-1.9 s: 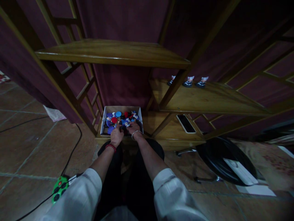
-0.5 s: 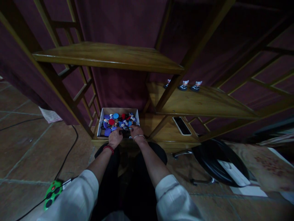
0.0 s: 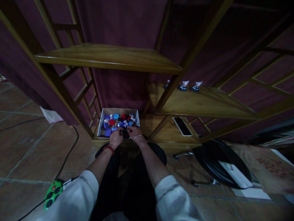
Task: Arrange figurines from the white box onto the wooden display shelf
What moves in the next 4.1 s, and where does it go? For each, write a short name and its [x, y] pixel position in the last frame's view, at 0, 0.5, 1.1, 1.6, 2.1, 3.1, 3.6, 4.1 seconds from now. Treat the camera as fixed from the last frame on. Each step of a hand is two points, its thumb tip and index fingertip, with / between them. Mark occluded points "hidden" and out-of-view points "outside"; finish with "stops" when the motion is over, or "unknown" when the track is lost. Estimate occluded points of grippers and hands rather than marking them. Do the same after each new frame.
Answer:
left hand: [121, 133]/[122, 130] [120, 132]/[121, 129] [114, 133]/[116, 129] [119, 135]/[121, 132] [120, 135]/[123, 133] [122, 134]/[124, 132] stops

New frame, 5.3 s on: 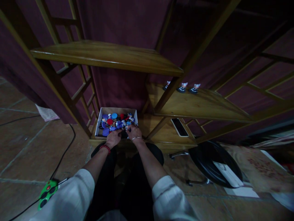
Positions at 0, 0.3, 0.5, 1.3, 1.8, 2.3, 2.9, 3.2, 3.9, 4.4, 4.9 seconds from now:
left hand: [120, 134]/[122, 131] [118, 133]/[120, 130] [118, 132]/[119, 129] [118, 131]/[119, 129] [119, 133]/[121, 130] [120, 133]/[121, 130] [120, 133]/[121, 131] [120, 133]/[121, 131] [118, 130]/[120, 128] stops
right hand: [127, 131]/[128, 130] [128, 131]/[129, 131] [129, 129]/[129, 130] [128, 130]/[127, 130] [127, 132]/[127, 131] [129, 131]/[128, 128] [128, 128]/[128, 124] [128, 127]/[127, 124] [130, 126]/[127, 121] [128, 126]/[125, 121] [126, 125]/[125, 122]

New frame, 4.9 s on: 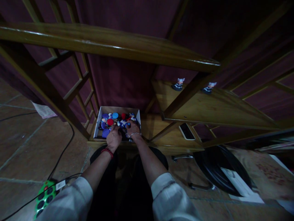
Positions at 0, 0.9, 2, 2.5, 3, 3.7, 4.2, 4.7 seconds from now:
left hand: [118, 132]/[120, 127] [119, 132]/[120, 126] [124, 131]/[123, 127] [126, 131]/[125, 127] [125, 131]/[126, 127] [124, 129]/[127, 126] [126, 126]/[126, 125] [127, 124]/[127, 123]
right hand: [127, 126]/[126, 122] [128, 126]/[128, 122] [131, 130]/[129, 126] [128, 128]/[128, 124] [130, 127]/[128, 123] stops

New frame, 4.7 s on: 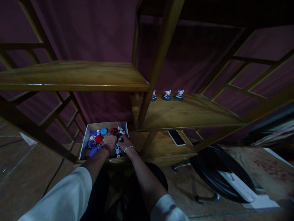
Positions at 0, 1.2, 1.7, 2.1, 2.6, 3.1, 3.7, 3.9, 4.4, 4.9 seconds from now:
white-haired figurine with purple base: hidden [120, 138] [118, 139] [116, 140] stops
left hand: [114, 138]/[115, 137] [112, 138]/[113, 138] [113, 139]/[114, 138] [111, 142]/[113, 142] [109, 145]/[108, 145] [110, 147]/[111, 140] [111, 146]/[110, 144] [110, 146]/[110, 145] [111, 147]/[110, 147] [110, 147]/[108, 148]

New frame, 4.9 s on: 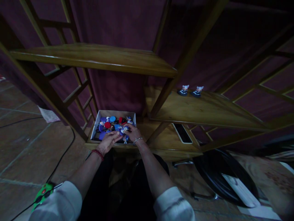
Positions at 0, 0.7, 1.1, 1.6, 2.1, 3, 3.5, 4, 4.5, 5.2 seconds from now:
left hand: [120, 134]/[118, 134] [120, 135]/[119, 134] [120, 135]/[119, 134] [119, 131]/[119, 129] [118, 129]/[117, 128] [119, 130]/[119, 130] stops

